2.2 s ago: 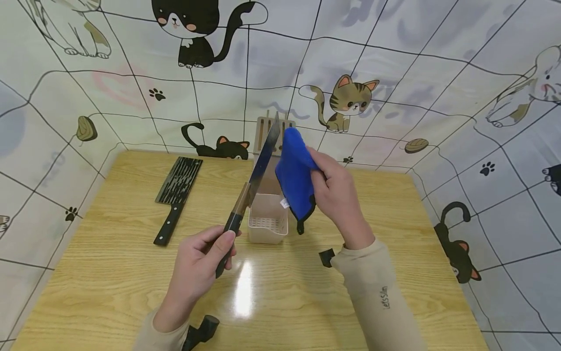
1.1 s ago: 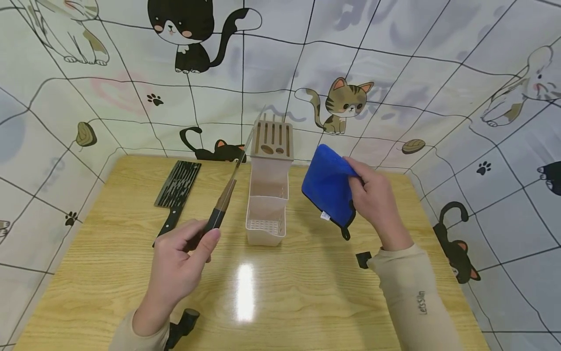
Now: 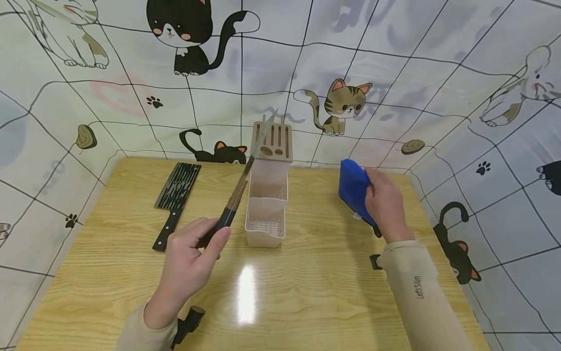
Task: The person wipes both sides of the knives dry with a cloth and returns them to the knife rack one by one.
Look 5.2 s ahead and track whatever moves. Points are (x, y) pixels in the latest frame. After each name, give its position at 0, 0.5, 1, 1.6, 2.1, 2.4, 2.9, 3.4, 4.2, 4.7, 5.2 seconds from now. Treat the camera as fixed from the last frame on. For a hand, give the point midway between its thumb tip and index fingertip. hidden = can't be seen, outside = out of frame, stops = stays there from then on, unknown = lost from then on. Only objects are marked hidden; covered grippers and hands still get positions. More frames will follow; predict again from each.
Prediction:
silver knife with black handle: (239, 190) (241, 189) (239, 189) (244, 180) (244, 173) (242, 167) (237, 156) (235, 148) (232, 144) stops
blue cloth: (355, 191) (342, 202) (335, 210) (331, 215) (333, 233) (329, 223) stops
left hand: (233, 232) (234, 233) (232, 234) (233, 220) (232, 206) (231, 198) (226, 181) (225, 165) (223, 154) (225, 151) (220, 138)
right hand: (372, 176) (353, 199) (334, 217) (322, 222) (309, 203) (297, 191) (283, 194) (284, 190) stops

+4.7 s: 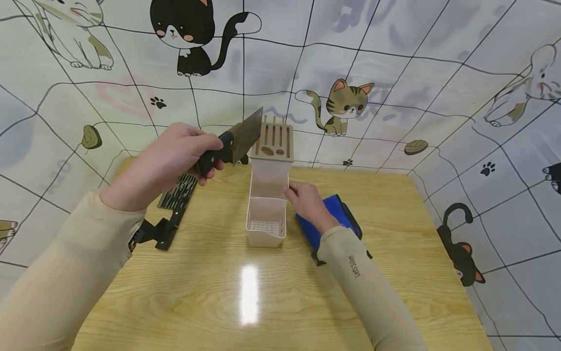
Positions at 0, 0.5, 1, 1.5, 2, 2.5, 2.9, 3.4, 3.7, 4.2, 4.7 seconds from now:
silver knife with black handle: (235, 141) (234, 139) (239, 131) (244, 127) (246, 124) (245, 118) (245, 113) (252, 107) (253, 108) (254, 113) (253, 119)
left hand: (226, 150) (220, 137) (229, 116) (249, 114) (246, 116) (243, 106) (247, 96) (259, 88) (259, 89) (259, 95) (260, 102)

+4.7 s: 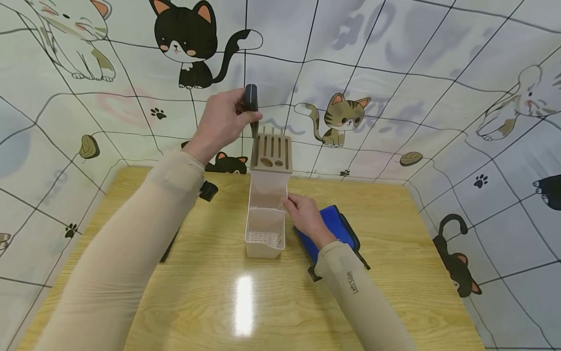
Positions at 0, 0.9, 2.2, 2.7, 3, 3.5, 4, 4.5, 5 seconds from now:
left hand: (261, 114) (262, 119) (265, 127) (266, 126) (265, 124) (267, 123) (265, 125) (265, 125) (259, 127)

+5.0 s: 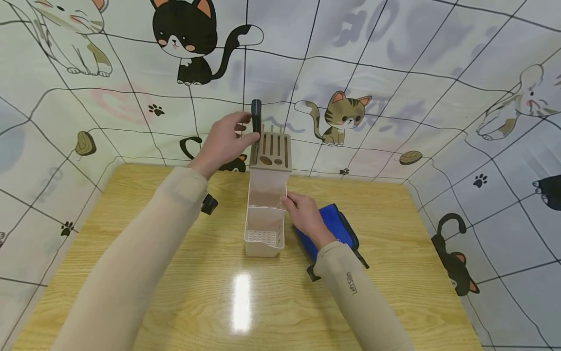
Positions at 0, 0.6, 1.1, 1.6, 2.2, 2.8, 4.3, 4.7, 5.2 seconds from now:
black striped cleaver: hidden (166, 189) (166, 189) (166, 189) (166, 189) (166, 189) (169, 209) stops
left hand: (260, 124) (247, 137) (235, 155) (229, 173) (221, 190) (208, 201) (174, 224) (173, 228) (169, 235)
right hand: (285, 195) (286, 195) (285, 195) (286, 195) (286, 196) (288, 196) (319, 227) (319, 234) (313, 239)

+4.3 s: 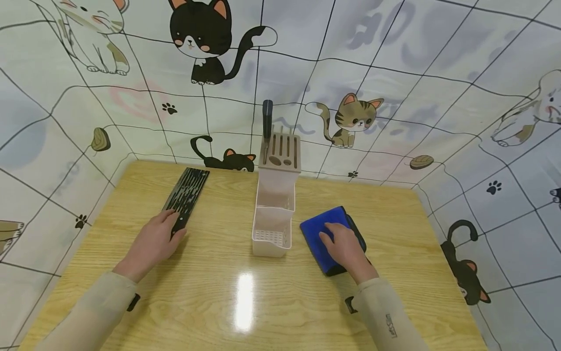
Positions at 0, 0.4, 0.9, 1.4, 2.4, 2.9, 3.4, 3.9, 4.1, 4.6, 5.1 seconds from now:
black striped cleaver: (184, 205) (186, 206) (183, 206) (187, 202) (188, 205) (189, 206) (193, 205) (209, 208) (213, 210) (215, 217) (219, 215)
blue cloth: (333, 237) (333, 238) (333, 237) (333, 236) (334, 236) (335, 234) (334, 232) (336, 230) (336, 229) (328, 231) (321, 230)
left hand: (183, 221) (183, 225) (179, 231) (178, 236) (181, 235) (187, 229) (195, 228) (204, 229) (207, 230) (213, 237) (216, 240)
right hand: (327, 229) (326, 235) (320, 240) (319, 250) (324, 245) (325, 245) (326, 244) (336, 231) (338, 230) (336, 223) (332, 223)

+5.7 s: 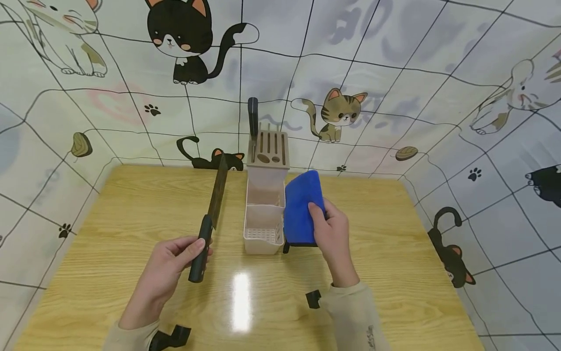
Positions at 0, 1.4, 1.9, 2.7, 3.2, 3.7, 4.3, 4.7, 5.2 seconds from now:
black striped cleaver: (212, 212) (231, 206) (240, 201) (248, 182) (255, 190) (253, 195) stops
blue cloth: (303, 209) (265, 205) (268, 205) (264, 198) (269, 193) (267, 189) stops
left hand: (210, 241) (227, 246) (235, 242) (244, 239) (247, 243) stops
right hand: (312, 202) (268, 203) (271, 203) (263, 214) (266, 209) stops

